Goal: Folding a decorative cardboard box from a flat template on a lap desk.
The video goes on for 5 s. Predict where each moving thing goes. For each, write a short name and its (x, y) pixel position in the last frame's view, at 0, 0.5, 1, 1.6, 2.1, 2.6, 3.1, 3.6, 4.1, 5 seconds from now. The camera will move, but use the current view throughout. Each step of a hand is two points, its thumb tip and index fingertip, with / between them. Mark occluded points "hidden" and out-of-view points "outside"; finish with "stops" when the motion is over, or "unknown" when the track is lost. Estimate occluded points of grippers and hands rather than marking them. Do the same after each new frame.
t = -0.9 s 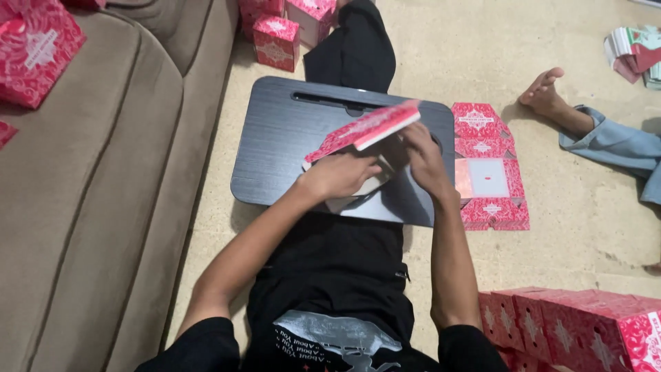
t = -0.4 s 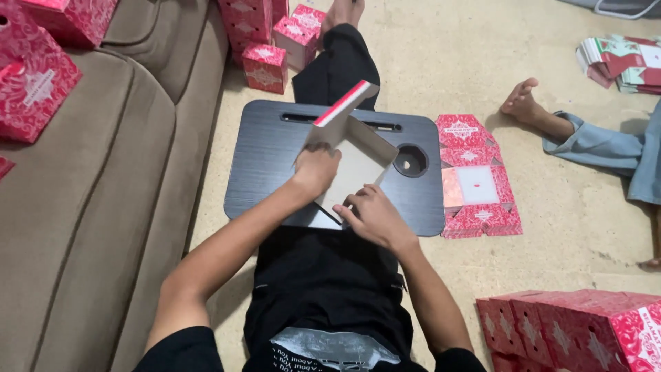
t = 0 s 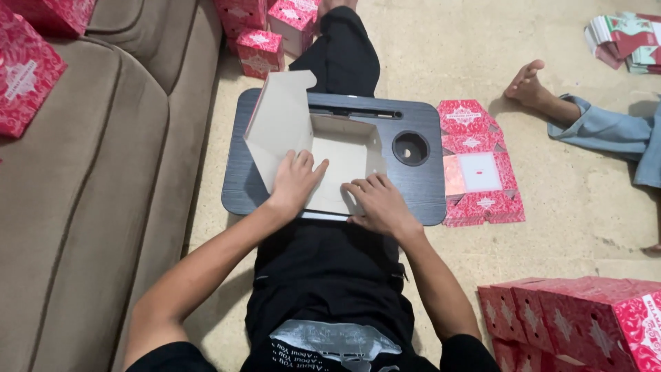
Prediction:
pink patterned cardboard box: (325, 160) (328, 149) (330, 149) (337, 146) (335, 147) (348, 145) (342, 147) (342, 150) (336, 151) (340, 145)
left hand: (306, 177)/(328, 162) (324, 182)/(320, 179) (333, 171)/(329, 171) (341, 160)/(330, 162) (341, 166)/(335, 161) (321, 164)/(329, 148) (329, 147)/(322, 141) (335, 148)/(329, 140) (328, 151)/(323, 145) (313, 147)/(314, 129)
right hand: (349, 222)/(344, 185) (351, 199)/(351, 180) (374, 195)/(370, 191) (375, 155)/(379, 136) (369, 162)/(359, 150) (380, 153)/(363, 142) (375, 153)/(360, 150) (367, 155)/(361, 136) (363, 166)/(348, 157) (335, 181)/(331, 172)

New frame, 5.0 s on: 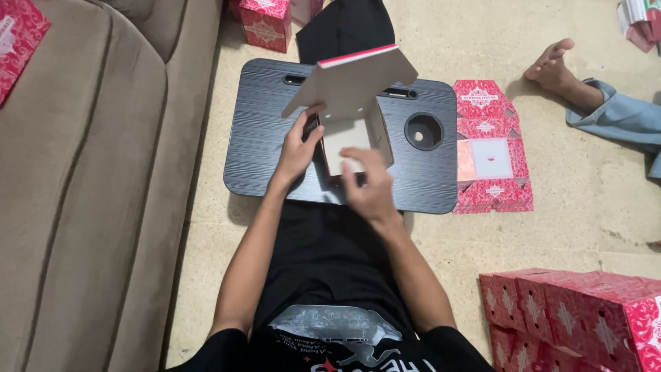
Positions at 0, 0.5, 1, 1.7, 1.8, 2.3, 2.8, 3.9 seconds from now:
pink patterned cardboard box: (351, 124) (353, 130) (351, 130) (345, 129) (343, 131) (362, 137) (357, 123) (360, 143)
left hand: (321, 125)/(323, 105) (333, 121)/(331, 99) (330, 117)/(328, 100) (329, 121)/(308, 107) (322, 122)/(306, 106) (306, 112)/(298, 107) (325, 108)/(302, 83) (332, 155)/(325, 124)
right hand: (345, 162)/(341, 153) (403, 127)/(396, 121) (381, 131)/(387, 114) (379, 131)/(406, 114) (373, 135)/(397, 118) (418, 121)/(428, 104) (407, 116)/(413, 96) (384, 149)/(386, 110)

